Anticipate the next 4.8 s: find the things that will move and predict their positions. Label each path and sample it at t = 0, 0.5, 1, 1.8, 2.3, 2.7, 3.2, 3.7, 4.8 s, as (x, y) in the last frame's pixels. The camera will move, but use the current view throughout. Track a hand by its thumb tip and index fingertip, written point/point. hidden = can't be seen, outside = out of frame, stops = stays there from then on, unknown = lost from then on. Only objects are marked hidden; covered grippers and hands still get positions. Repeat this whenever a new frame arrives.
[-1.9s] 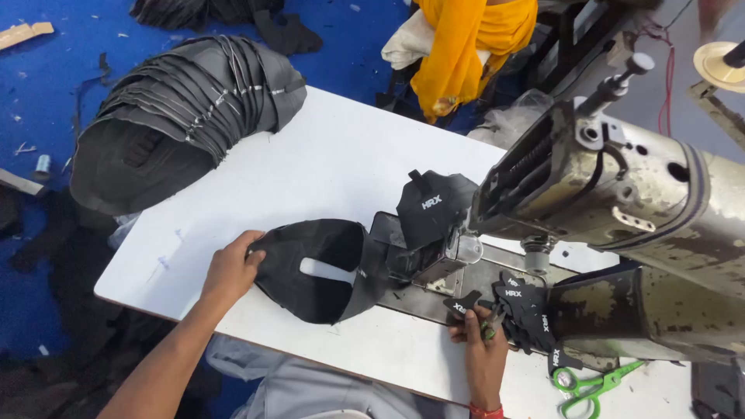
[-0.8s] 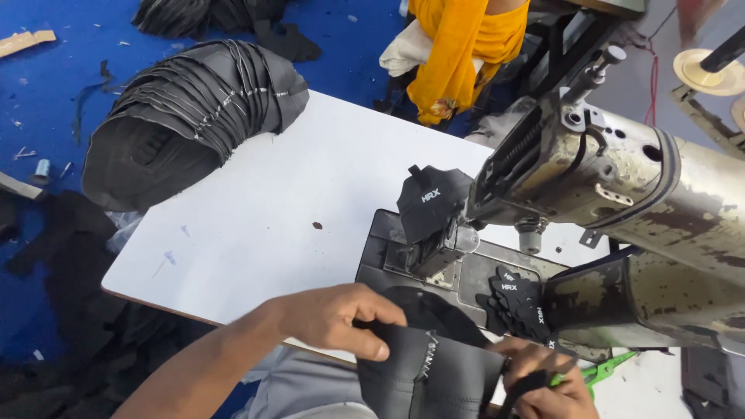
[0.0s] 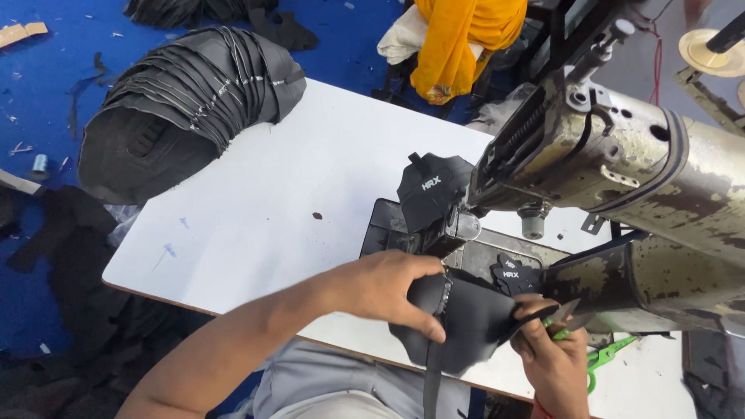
black shoe upper: (452, 320) (443, 301) (450, 313) (451, 312) (437, 317) stops
black HRX logo patch: (526, 320) (516, 313) (440, 334) (440, 323) (434, 315) stops
green-handled thread snips: (561, 324) (568, 329) (491, 356) (495, 341) (490, 301) (491, 295) (487, 296) stops
left hand: (438, 340)/(430, 296) (441, 313)/(433, 286) (431, 309)/(433, 289) (447, 304)/(442, 290) (441, 296)/(432, 288) (440, 299)/(424, 291) stops
right hand: (530, 320)/(524, 316) (532, 314)/(522, 317) (454, 337)/(460, 330) (456, 328)/(462, 322) (449, 311)/(465, 283) (449, 309)/(467, 288) (446, 310)/(464, 289) (448, 317)/(467, 289) (442, 318)/(467, 293)

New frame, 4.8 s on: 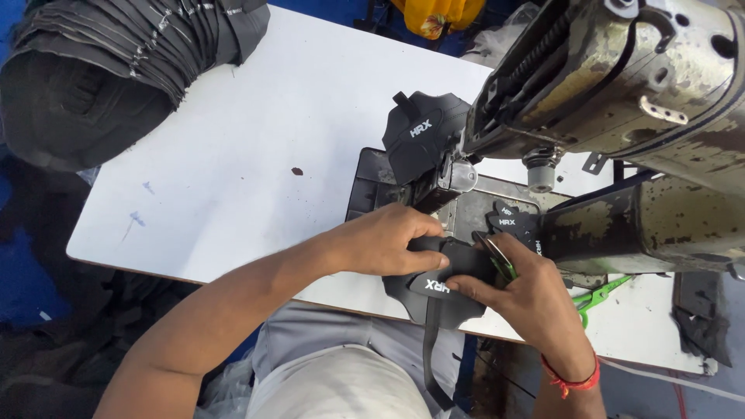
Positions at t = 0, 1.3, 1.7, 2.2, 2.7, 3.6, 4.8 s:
black shoe upper: (440, 285) (440, 255) (443, 224) (449, 224) (442, 209) (437, 204) (436, 199)
black HRX logo patch: (438, 286) (437, 255) (438, 224) (439, 221) (438, 205) (434, 197) (437, 169)
green-handled thread snips: (499, 260) (501, 223) (509, 191) hidden hidden hidden (500, 198)
left hand: (443, 266)/(424, 257) (436, 226)/(422, 228) (438, 192)/(435, 194) (439, 194)/(431, 199) (431, 189)/(436, 185) (442, 196)/(436, 176) (447, 167)/(447, 145)
right hand: (450, 285)/(478, 254) (456, 245)/(486, 213) (464, 210)/(476, 185) (463, 209)/(477, 185) (459, 196)/(472, 164) (461, 206)/(465, 190) (477, 189)/(489, 182)

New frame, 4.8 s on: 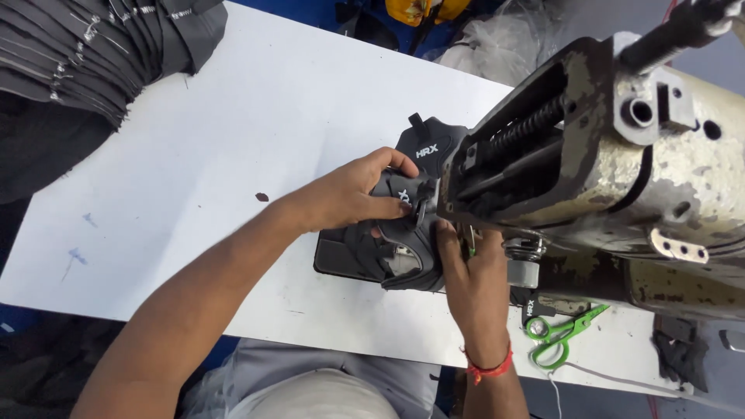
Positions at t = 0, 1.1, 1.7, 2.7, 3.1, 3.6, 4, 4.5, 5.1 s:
black shoe upper: (402, 233) (409, 217) (396, 245) (372, 289) (372, 289) (390, 257) (392, 265) stops
black shoe upper: (431, 147) (396, 134) (374, 150) (350, 159) (309, 76) stops
black HRX logo patch: (404, 198) (398, 193) (398, 220) (398, 234) (398, 242) (398, 238) hidden hidden hidden
green-handled thread snips: (469, 239) (443, 140) hidden hidden (444, 308) (497, 261) (461, 251) (490, 261) (459, 237)
left hand: (409, 210)/(413, 178) (404, 214)/(383, 172) (383, 213)/(368, 219) (340, 217)/(304, 213) (340, 211)/(320, 144) (390, 259)/(396, 223) (395, 236)/(388, 226) stops
right hand: (444, 228)/(459, 218) (496, 206)/(488, 196) (519, 225)/(506, 221) (354, 222)/(393, 223) (399, 302)/(434, 291) (480, 256)/(462, 251) (430, 253)/(429, 257) (460, 258)/(445, 248) (432, 247)/(428, 237)

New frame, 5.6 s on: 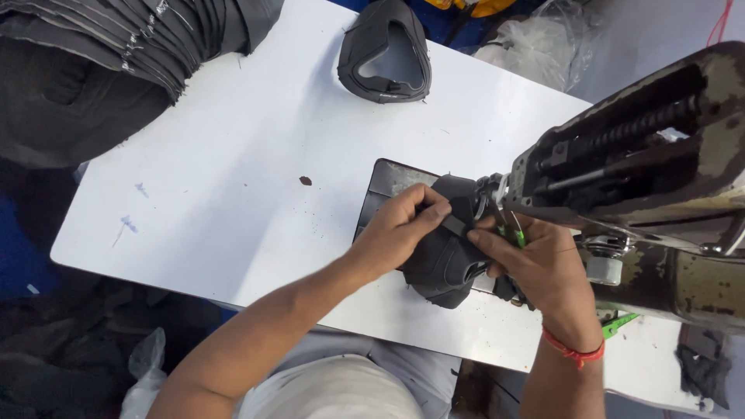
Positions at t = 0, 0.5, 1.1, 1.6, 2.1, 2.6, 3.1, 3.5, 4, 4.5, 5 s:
black shoe upper: (446, 248) (451, 248) (454, 247) (454, 246) (453, 244) (457, 243) (458, 243) (457, 244) (459, 245) (445, 235) (451, 233)
green-handled thread snips: (512, 229) (514, 231) (519, 244) (528, 244) (528, 238) (539, 243) (536, 243) (534, 241) (525, 241) stops
left hand: (446, 209)/(445, 215) (460, 232)/(449, 211) (459, 223)/(449, 211) (455, 225)/(447, 209) (457, 225)/(445, 209) (458, 227)/(444, 211) (458, 229)/(445, 213) (458, 230)/(443, 212) (458, 229)/(443, 212) (447, 208)/(448, 211) (447, 214)/(440, 217)
right hand: (478, 235)/(478, 231) (481, 233)/(485, 232) (481, 243)/(493, 227) (492, 237)/(496, 233) (492, 231)/(490, 230) (505, 232)/(502, 229) (490, 232)/(497, 225) (492, 231)/(497, 225) (482, 231)/(491, 214) (480, 228)/(491, 211) (485, 225)/(490, 224)

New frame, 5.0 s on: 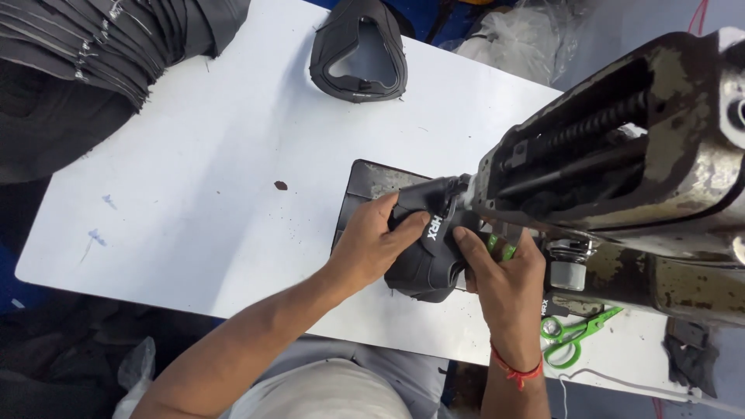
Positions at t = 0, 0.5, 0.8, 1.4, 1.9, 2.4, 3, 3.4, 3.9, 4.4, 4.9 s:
black shoe upper: (428, 239) (431, 215) (432, 211) (433, 212) (438, 208) (442, 187) (436, 179) (412, 220) (422, 224) (418, 229) (434, 215)
black HRX logo patch: (434, 228) (434, 211) (436, 208) (434, 209) (438, 205) (449, 182) (447, 172) (420, 210) (424, 216) (428, 217) (430, 214)
green-handled thread snips: (503, 242) (506, 232) (499, 284) (454, 308) (450, 305) (464, 272) (474, 264) (460, 281) (460, 271) (459, 270) (473, 245)
left hand: (425, 218)/(420, 221) (425, 203)/(423, 197) (428, 220)/(434, 197) (432, 230)/(427, 177) (436, 229)/(425, 170) (442, 210)/(440, 155) (434, 183)/(437, 163) (414, 262)/(414, 292) (422, 200)/(420, 153) (422, 229)/(431, 192) (431, 217)/(433, 181)
right hand: (463, 229)/(469, 227) (464, 216)/(458, 225) (463, 256)/(487, 243) (431, 279)/(440, 253) (430, 278)/(438, 249) (451, 258)/(454, 223) (453, 240)/(461, 213) (450, 263)/(452, 232) (469, 253)/(458, 224) (475, 254)/(459, 224) (487, 240)/(471, 206)

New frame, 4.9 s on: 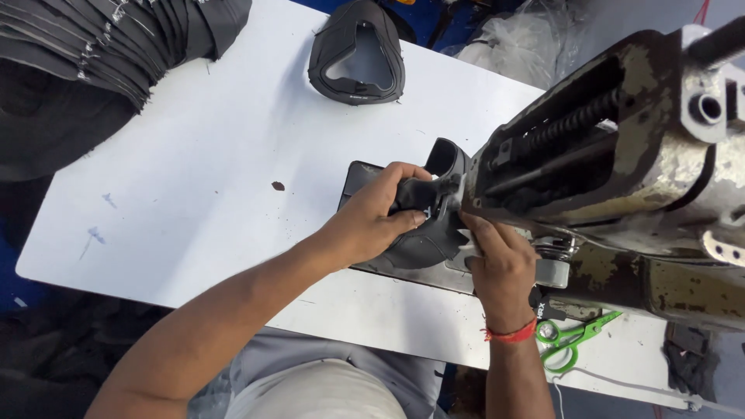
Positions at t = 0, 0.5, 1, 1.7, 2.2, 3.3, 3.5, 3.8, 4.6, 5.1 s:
black shoe upper: (428, 215) (429, 195) (433, 179) (426, 171) stops
black shoe upper: (54, 120) (54, 120) (54, 120) (54, 120) (11, 120) (304, 246) (369, 359) (429, 373) (438, 340) (444, 336)
black HRX logo patch: (424, 214) hidden hidden (448, 165) stops
black HRX logo patch: hidden hidden hidden hidden hidden (451, 317) (480, 344) (502, 354) (434, 338) (434, 332)
green-handled thread snips: (468, 247) (466, 252) (472, 232) hidden hidden (490, 325) (524, 348) (566, 356) (501, 351) (498, 346)
left hand: (426, 218)/(429, 183) (444, 180)/(473, 165) (455, 170)/(485, 148) (362, 86)/(359, 44) (7, 150)/outside (355, 278)/(339, 273) (361, 361)/(348, 339) (407, 368)/(411, 333) (427, 323)/(436, 297) (445, 328)/(427, 307)
right hand: (482, 242)/(466, 208) (478, 241)/(478, 210) (488, 238)/(484, 209) (492, 251)/(498, 240) (522, 257)/(529, 253) (466, 325)/(463, 321) (490, 342)/(491, 337) (517, 354)/(516, 349) (453, 339)/(461, 331) (452, 333)/(461, 324)

